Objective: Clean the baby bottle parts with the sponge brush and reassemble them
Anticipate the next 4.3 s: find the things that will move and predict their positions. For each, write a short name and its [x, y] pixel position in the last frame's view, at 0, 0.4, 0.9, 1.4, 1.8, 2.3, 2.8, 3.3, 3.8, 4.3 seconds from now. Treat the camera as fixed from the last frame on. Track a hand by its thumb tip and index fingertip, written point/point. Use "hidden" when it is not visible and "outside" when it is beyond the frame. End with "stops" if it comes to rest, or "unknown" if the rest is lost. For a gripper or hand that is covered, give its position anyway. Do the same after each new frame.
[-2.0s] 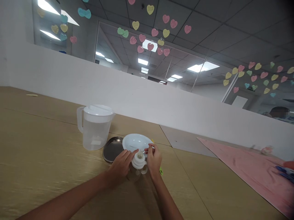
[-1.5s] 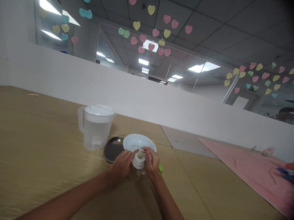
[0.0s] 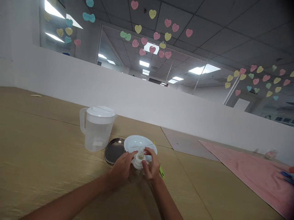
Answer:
white screw collar ring: [140, 158] [139, 161] [153, 150] [162, 147] [157, 149] [149, 152] [150, 151] [146, 153] [147, 153] [152, 149]
clear silicone nipple: [141, 152] [139, 159] [154, 150] [161, 149] [157, 149] hidden hidden hidden hidden hidden
left hand: [130, 163]/[138, 154] [132, 164]/[139, 153] [132, 162]/[139, 152] [130, 162]/[134, 165] [133, 164]/[138, 165] [135, 167]/[138, 164] [133, 162]/[136, 158] stops
right hand: [145, 160]/[146, 149] [141, 162]/[141, 150] [148, 151]/[155, 144] [158, 145]/[165, 144] [153, 147]/[158, 145] [144, 151]/[148, 149] [155, 147]/[151, 153] [148, 148]/[147, 155] [151, 148]/[146, 154] [150, 146]/[151, 145]

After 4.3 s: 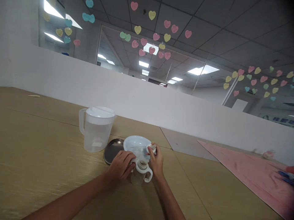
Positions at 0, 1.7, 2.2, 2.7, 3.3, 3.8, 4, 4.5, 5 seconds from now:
white screw collar ring: [151, 149] [147, 150] [144, 154] stops
translucent pitcher with white lid: [98, 129] hidden [106, 123] [118, 132] [116, 132] [109, 131] [106, 130] [98, 129] [98, 129]
yellow sponge brush with green handle: [161, 173] [161, 173] [161, 173] [161, 173] [161, 173] [159, 164] [159, 161] [157, 154] [158, 154]
right hand: [150, 147]/[150, 145] [149, 151]/[147, 145] [149, 151]/[147, 153] [153, 150]/[151, 151] [153, 150]/[151, 151] [154, 150]/[151, 150] [159, 153]/[158, 150] [156, 156]/[157, 155] [160, 162]/[158, 158]

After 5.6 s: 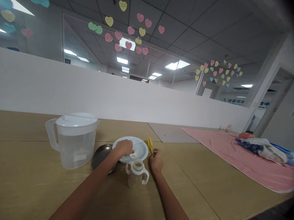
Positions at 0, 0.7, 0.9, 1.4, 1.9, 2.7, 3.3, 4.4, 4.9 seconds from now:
yellow sponge brush with green handle: [152, 151] [151, 151] [152, 151] [155, 147] [158, 143] [154, 142] [150, 143] stops
thin bottle straw with white weight: hidden hidden hidden [136, 141] [139, 137] [137, 139] [138, 141] [105, 158] [108, 168]
left hand: [132, 151]/[131, 150] [131, 151]/[129, 149] [132, 149]/[129, 148] [132, 139]/[135, 140] [138, 131]/[132, 129] [139, 131]/[137, 130] [141, 135]/[138, 139] [107, 151]/[109, 146] [122, 142]/[123, 140]
right hand: [155, 157]/[153, 150] [154, 158]/[152, 152] [155, 157]/[153, 151] [158, 154]/[158, 147] [157, 147]/[157, 144] [154, 146]/[153, 143] [151, 147]/[150, 144] [151, 148]/[150, 146] [150, 148]/[148, 147]

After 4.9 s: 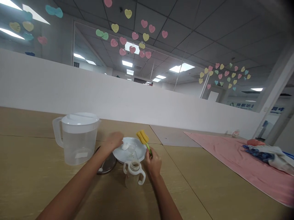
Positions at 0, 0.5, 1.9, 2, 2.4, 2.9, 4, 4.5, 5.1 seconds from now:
clear dome bottle cap: [125, 146] [133, 139] hidden hidden [103, 150] stops
clear silicone nipple: [132, 149] hidden hidden hidden [130, 152] [132, 141] [102, 156] [101, 162] [101, 162]
left hand: [122, 142]/[122, 140] [135, 142]/[136, 136] unknown

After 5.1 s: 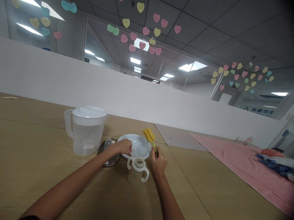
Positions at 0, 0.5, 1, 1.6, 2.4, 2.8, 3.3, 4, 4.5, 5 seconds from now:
clear baby bottle with white handles: [137, 170] [137, 170] [137, 170] [137, 171] [136, 145] [136, 146] [137, 148] [126, 132] [128, 132] [131, 137]
white screw collar ring: [132, 150] [135, 132] [125, 140] [108, 154] stops
yellow sponge brush with green handle: [153, 144] [149, 145] [148, 145] [158, 143] [156, 141] [155, 141] [155, 141] [149, 143] [148, 145] [147, 147]
left hand: [129, 155]/[130, 152] [134, 138]/[136, 131] unknown
right hand: [154, 148]/[153, 148] [151, 149]/[150, 147] [151, 149]/[151, 147] [158, 149]/[160, 145] [155, 149]/[156, 144] [155, 149]/[156, 143] [155, 149]/[155, 144] [153, 151]/[150, 145] [153, 152]/[146, 147] [152, 152]/[145, 148]

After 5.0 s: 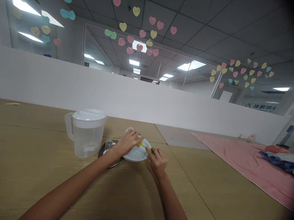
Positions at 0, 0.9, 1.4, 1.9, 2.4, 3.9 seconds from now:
clear baby bottle with white handles: [131, 138] [127, 129] [134, 174] [131, 172] stops
white screw collar ring: [107, 155] [107, 155] [107, 155] [109, 154] hidden [115, 151]
yellow sponge brush with green handle: [144, 147] [156, 141] [154, 153] stops
left hand: [139, 143]/[144, 140] [133, 133]/[133, 123] [140, 180]/[136, 156] [116, 154]/[115, 155] [118, 158]/[114, 157] [117, 148]/[121, 145]
right hand: [152, 152]/[145, 148] [160, 150]/[158, 145] [157, 157]/[155, 156] [156, 151]/[156, 155] [147, 152]/[143, 151] [147, 148]/[144, 146]

